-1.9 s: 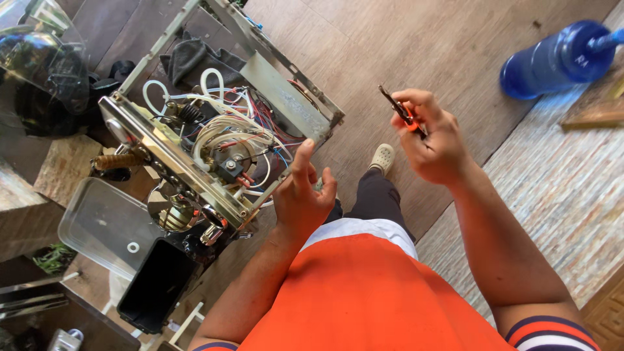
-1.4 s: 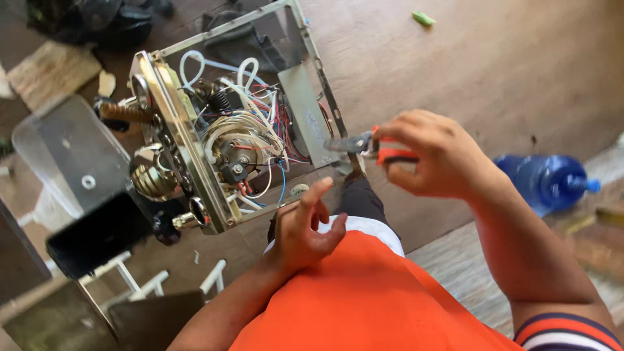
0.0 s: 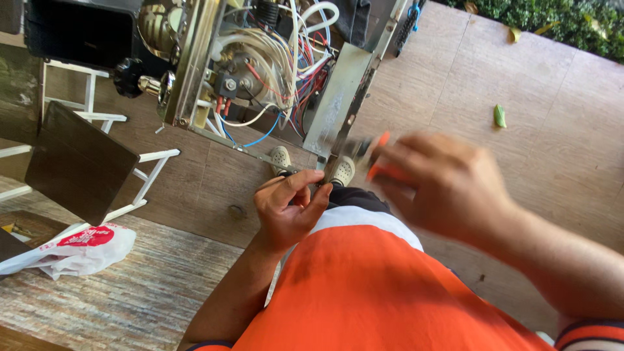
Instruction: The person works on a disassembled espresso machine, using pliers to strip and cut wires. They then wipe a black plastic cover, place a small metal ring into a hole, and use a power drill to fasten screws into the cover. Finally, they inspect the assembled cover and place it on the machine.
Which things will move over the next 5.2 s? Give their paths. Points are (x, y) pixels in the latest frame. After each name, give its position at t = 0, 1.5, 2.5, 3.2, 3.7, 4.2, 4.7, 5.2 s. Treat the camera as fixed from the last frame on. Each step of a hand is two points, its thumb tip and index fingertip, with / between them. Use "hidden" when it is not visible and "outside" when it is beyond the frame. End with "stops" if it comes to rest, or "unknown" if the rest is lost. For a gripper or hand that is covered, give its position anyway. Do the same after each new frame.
orange-handled wire stripper pliers: (373, 156) (371, 125) (366, 126) (342, 166) (361, 180) (369, 168) (360, 170) (414, 119)
left hand: (329, 185)/(319, 172) (322, 186)/(311, 175) (323, 188)/(314, 177) (321, 195)/(313, 184) (327, 197)/(318, 187) (330, 197)/(321, 186) (329, 199)/(318, 187) (345, 209)/(332, 199)
right hand: (378, 172)/(381, 142) (387, 133)/(386, 103) (374, 131)/(378, 104) (346, 166)/(355, 147) (371, 198)/(374, 167) (380, 178)/(384, 146) (368, 198)/(358, 161) (401, 157)/(401, 132)

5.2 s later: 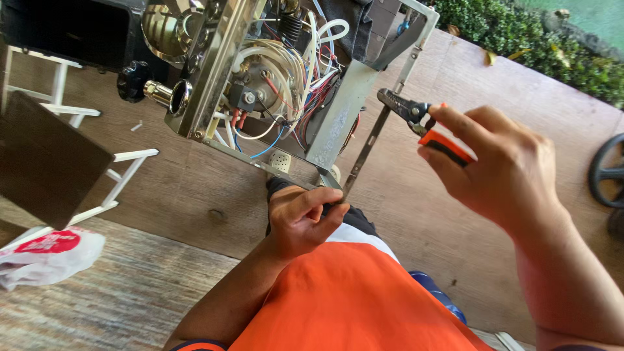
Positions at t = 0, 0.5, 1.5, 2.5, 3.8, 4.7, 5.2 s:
orange-handled wire stripper pliers: (429, 125) (475, 202) (438, 200) hidden hidden hidden hidden
small flat metal blade: hidden hidden hidden (499, 235) (515, 202) (453, 260) (402, 209)
left hand: (345, 206)/(335, 194) (353, 266)/(358, 255) (403, 228)/(409, 191) (486, 224)/(494, 220) (494, 200)/(499, 193) (450, 243)/(451, 235) (395, 211)/(399, 208)
right hand: (409, 161)/(415, 136) (460, 214)/(478, 190) (419, 200)/(426, 168) (486, 274)/(570, 236) (492, 278)/(601, 226) (494, 261)/(600, 209) (486, 244)/(563, 195)

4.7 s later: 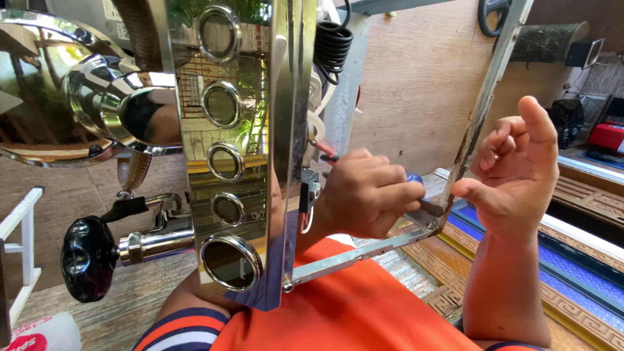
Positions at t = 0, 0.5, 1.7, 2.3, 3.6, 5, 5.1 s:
orange-handled wire stripper pliers: hidden hidden (451, 233) (447, 126) (485, 59) (487, 54) (488, 42)
small flat metal blade: (431, 208) (365, 179) hidden hidden hidden hidden hidden
left hand: (422, 193)/(419, 185) (360, 185)/(361, 179) (312, 231)/(303, 231) (397, 151)/(382, 141) (379, 140)/(375, 135) stops
right hand: (462, 192)/(525, 109) (451, 180)/(492, 109) (378, 212)/(369, 189) (403, 156)/(388, 133) (398, 80)/(390, 88) (406, 84)/(402, 90) (404, 76)/(397, 82)

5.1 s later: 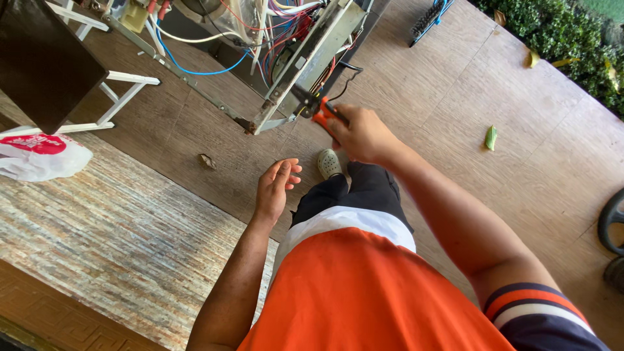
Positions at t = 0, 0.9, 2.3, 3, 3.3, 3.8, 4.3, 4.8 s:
orange-handled wire stripper pliers: (320, 109) (340, 119) outside outside stops
dark grey cloth: hidden hidden outside outside (387, 20) outside (281, 29) outside
left hand: (285, 161)/(297, 160) (288, 165)/(298, 164) outside outside (367, 47)/(364, 35) (315, 133)/(314, 127) (310, 138)/(311, 130) (294, 128)/(295, 119)
right hand: (328, 120)/(327, 123) (330, 124)/(335, 130) outside outside outside/(366, 7) outside (280, 46)/(257, 43) outside

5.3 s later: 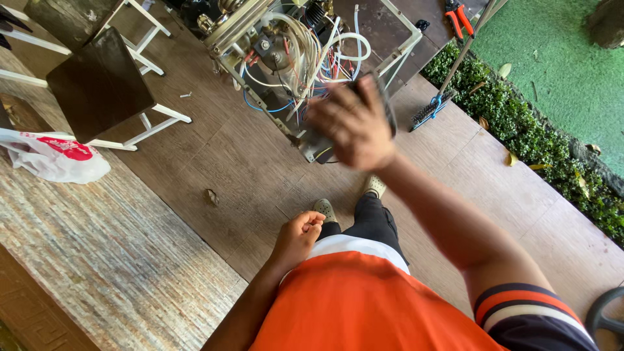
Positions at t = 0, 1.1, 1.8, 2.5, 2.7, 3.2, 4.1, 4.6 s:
dark grey cloth: (375, 102) (393, 221) (334, 109) (273, 202) (226, 176) (174, 114) outside outside
left hand: (320, 224)/(323, 216) (349, 218)/(343, 217) (327, 205)/(327, 204) (237, 167)/(242, 175) (182, 131)/(177, 125) (164, 24)/(164, 7) outside outside
right hand: (321, 131)/(313, 115) (414, 169)/(401, 171) (307, 174)/(315, 172) (270, 178)/(268, 188) (221, 160)/(216, 166) (188, 67)/(153, 74) outside outside

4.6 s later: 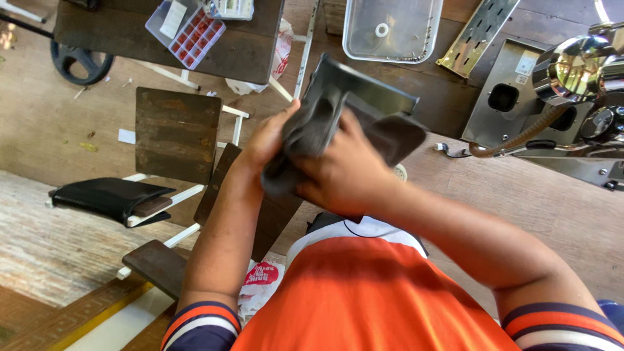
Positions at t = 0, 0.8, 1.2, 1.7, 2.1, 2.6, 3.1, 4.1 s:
dark grey cloth: (327, 132) (386, 123) (363, 123) (345, 136) (323, 135) (354, 76) (417, 185) (428, 88)
black plastic box-shaped cover: (356, 112) (327, 172) (330, 176) (356, 131) (349, 132) (330, 148) (286, 114) (336, 137)
left hand: (294, 100)/(316, 112) (303, 105)/(317, 116) (315, 110)/(332, 123) (311, 111)/(322, 110) (302, 106)/(315, 110) (297, 111)/(306, 106) (230, 106)/(248, 102) (272, 131)/(284, 120)
right hand: (303, 184)/(293, 148) (436, 144)/(396, 126) (391, 153)/(366, 133) (329, 198)/(310, 182) (313, 202)/(292, 187) (325, 130)/(331, 77) (449, 134)/(431, 141) (399, 185)/(387, 141)

